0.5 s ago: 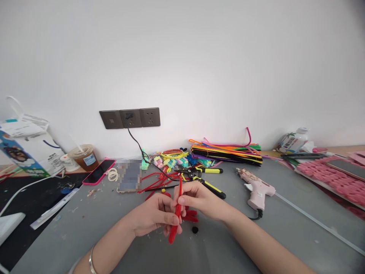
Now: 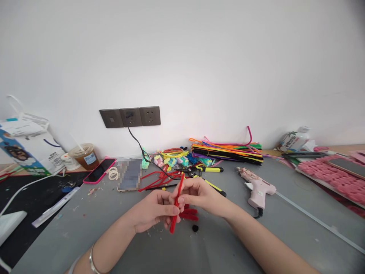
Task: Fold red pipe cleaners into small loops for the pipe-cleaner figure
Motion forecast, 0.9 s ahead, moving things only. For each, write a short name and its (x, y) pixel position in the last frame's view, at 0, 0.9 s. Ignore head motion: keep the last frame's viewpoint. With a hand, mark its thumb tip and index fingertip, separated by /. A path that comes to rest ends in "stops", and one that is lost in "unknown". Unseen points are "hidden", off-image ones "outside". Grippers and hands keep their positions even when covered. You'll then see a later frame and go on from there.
red pipe cleaner: (177, 204) (176, 196)
left hand: (184, 211)/(180, 211) (180, 197)/(174, 205)
right hand: (177, 201)/(174, 202) (175, 194)/(178, 197)

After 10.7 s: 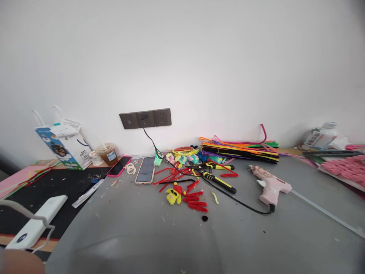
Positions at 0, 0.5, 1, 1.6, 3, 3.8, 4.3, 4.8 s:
red pipe cleaner: (229, 175) (229, 175) hidden hidden (197, 181) (198, 181) (197, 176) (197, 175)

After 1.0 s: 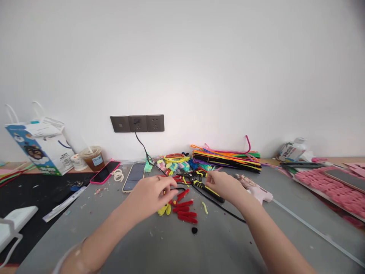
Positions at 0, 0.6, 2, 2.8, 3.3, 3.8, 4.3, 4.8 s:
left hand: (175, 190)/(175, 188) (171, 177)/(173, 184) (186, 183)/(183, 185) (188, 188)/(184, 190) (182, 185)/(184, 184) (180, 185)/(183, 186) (180, 184)/(183, 183) (180, 176)/(179, 180)

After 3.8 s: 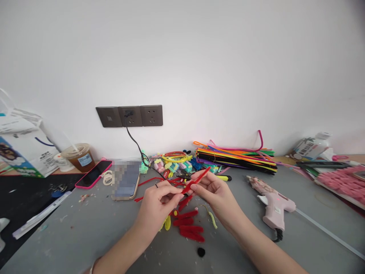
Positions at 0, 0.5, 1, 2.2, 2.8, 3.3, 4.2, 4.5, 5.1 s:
red pipe cleaner: (190, 186) (190, 188) (187, 189) (188, 200) (189, 201) (189, 203) (188, 190) (190, 187) (186, 191)
left hand: (181, 194)/(185, 195) (182, 193)/(185, 191) (181, 185)/(180, 189) (189, 200)/(183, 193) (188, 200)/(179, 191) (187, 198)/(182, 200) (192, 203)/(183, 201) (185, 198)/(182, 201) (188, 195)/(185, 196)
right hand: (190, 184)/(192, 182) (194, 183)/(194, 186) (195, 182)/(190, 185) (193, 188)/(196, 190) (194, 192)/(196, 193) (195, 192)/(196, 193) (188, 190)/(195, 194) (191, 183)/(193, 183) (190, 185)/(192, 188)

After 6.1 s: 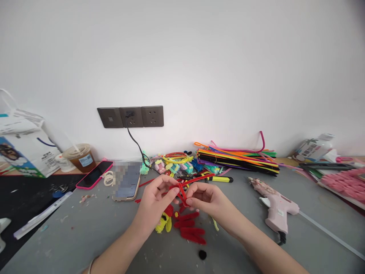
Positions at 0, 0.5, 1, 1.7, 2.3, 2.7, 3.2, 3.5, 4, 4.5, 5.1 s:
red pipe cleaner: (183, 190) (185, 194) (191, 196) (197, 198) (194, 195) (192, 195) (191, 189) (190, 189) (188, 190) (190, 192) (186, 193)
left hand: (182, 187)/(177, 186) (188, 193)/(187, 192) (193, 199)/(189, 220) (196, 204)/(194, 215) (191, 203)/(186, 204) (190, 202)/(185, 195) (180, 185)/(178, 186) (180, 188)/(178, 189) (181, 192)/(180, 189) (188, 196)/(185, 195) (192, 200)/(189, 207)
right hand: (184, 200)/(189, 201) (186, 197)/(183, 190) (186, 197)/(180, 193) (188, 189)/(193, 199) (191, 190)/(189, 190) (197, 183)/(197, 188) (194, 189)/(191, 183) (191, 189)/(192, 190) (191, 189)/(192, 191) (189, 191)/(190, 191) (190, 189)/(190, 187)

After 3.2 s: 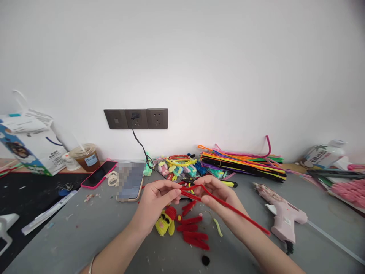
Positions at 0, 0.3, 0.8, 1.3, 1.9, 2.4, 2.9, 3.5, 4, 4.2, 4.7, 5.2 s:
red pipe cleaner: (195, 193) (194, 193) (193, 194) (194, 196) (190, 197) (185, 195) (184, 194) (183, 196) (193, 200) (196, 200) (197, 198) (197, 197)
left hand: (184, 189)/(182, 189) (184, 192)/(182, 192) (185, 196)/(184, 192) (192, 200)/(189, 199) (196, 204)/(192, 211) (190, 193)/(185, 199) (186, 193)/(186, 195) (189, 202)/(188, 192) (194, 218)/(185, 194) (190, 205)/(180, 195) (190, 201)/(188, 202) (187, 200)/(189, 203)
right hand: (199, 193)/(195, 186) (196, 193)/(196, 194) (195, 193)/(196, 195) (194, 194)/(194, 195) (194, 193)/(194, 191) (197, 187)/(198, 195) (195, 190)/(199, 197) (195, 191)/(198, 196) (187, 210)/(189, 215) (191, 197)/(192, 205) (194, 193)/(198, 200) (194, 193)/(197, 200)

